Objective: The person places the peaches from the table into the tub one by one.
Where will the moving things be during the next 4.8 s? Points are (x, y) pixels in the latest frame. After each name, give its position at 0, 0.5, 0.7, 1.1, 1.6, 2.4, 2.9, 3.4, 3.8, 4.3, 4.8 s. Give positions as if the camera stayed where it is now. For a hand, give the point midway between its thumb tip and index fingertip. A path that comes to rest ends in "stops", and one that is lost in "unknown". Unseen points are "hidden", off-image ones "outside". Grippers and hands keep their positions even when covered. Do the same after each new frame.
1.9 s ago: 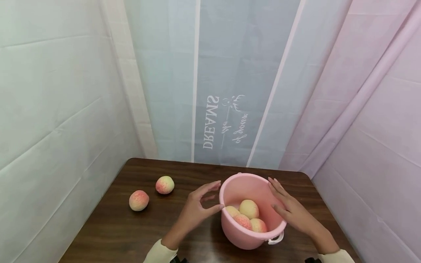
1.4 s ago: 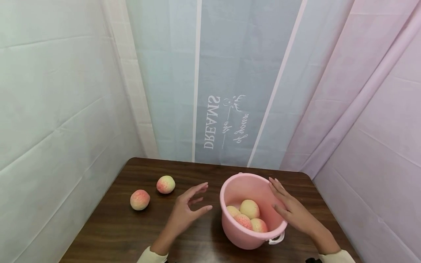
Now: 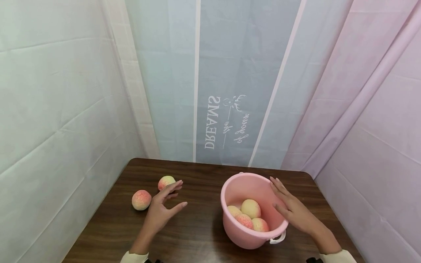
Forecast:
left hand: (186, 194) (177, 196) (175, 196) (170, 195) (165, 194) (155, 193) (150, 193) (146, 195) (143, 197) stops

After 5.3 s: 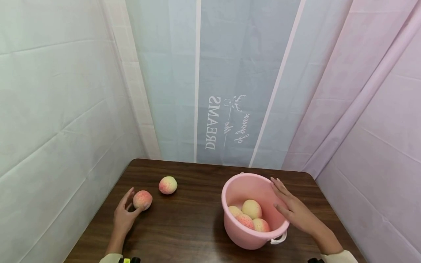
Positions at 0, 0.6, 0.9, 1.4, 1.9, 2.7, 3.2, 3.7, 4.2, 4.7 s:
mostly red peach: (143, 200) (143, 200) (143, 200) (143, 200) (143, 200) (145, 200) (148, 196) (150, 194) (153, 192) (160, 191)
left hand: (140, 197) (141, 198) (141, 198) (143, 200) (142, 200) (144, 199) (148, 196) (150, 194) (153, 193) (160, 191)

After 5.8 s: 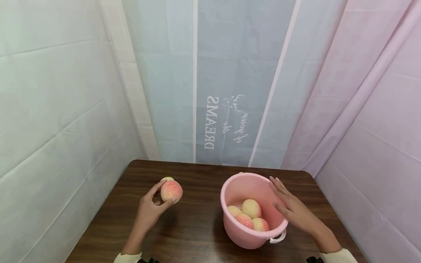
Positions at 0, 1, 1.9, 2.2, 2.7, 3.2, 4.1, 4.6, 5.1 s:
mostly red peach: (172, 192) (182, 194) (193, 194) (199, 193) (208, 191) (213, 191) (225, 193) (230, 192) (234, 191)
left hand: (172, 191) (184, 194) (196, 193) (202, 192) (211, 190) (216, 191) (229, 192) (235, 191) (239, 189)

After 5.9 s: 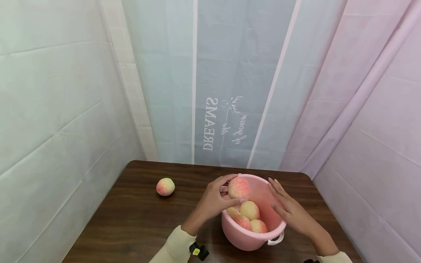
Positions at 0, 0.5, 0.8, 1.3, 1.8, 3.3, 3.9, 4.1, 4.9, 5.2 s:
mostly red peach: (239, 190) (244, 200) (239, 201) stops
left hand: (245, 189) (243, 186) (243, 186) (240, 184) (232, 181) (205, 180) (194, 181) (191, 181) (180, 181) (177, 182)

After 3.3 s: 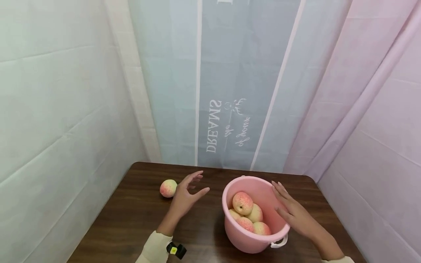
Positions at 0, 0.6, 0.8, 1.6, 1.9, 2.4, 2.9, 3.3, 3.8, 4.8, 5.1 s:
left hand: (208, 182) (198, 182) (195, 182) (184, 183) (181, 184) (175, 183) (170, 183) (168, 185) stops

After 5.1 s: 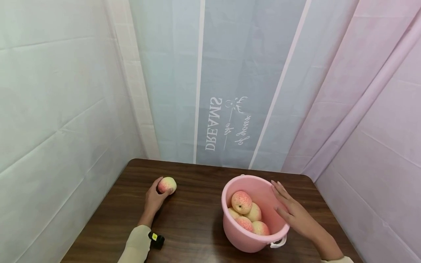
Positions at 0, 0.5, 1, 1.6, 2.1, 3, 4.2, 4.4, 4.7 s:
pale yellow peach with red blush: (167, 186) (167, 187) (168, 185) (169, 183) (171, 180) (175, 178) (197, 182) (199, 183) (202, 184)
left hand: (168, 185) (168, 185) (168, 184) (169, 181) (171, 180) (176, 177) (200, 181) (202, 182) (205, 183)

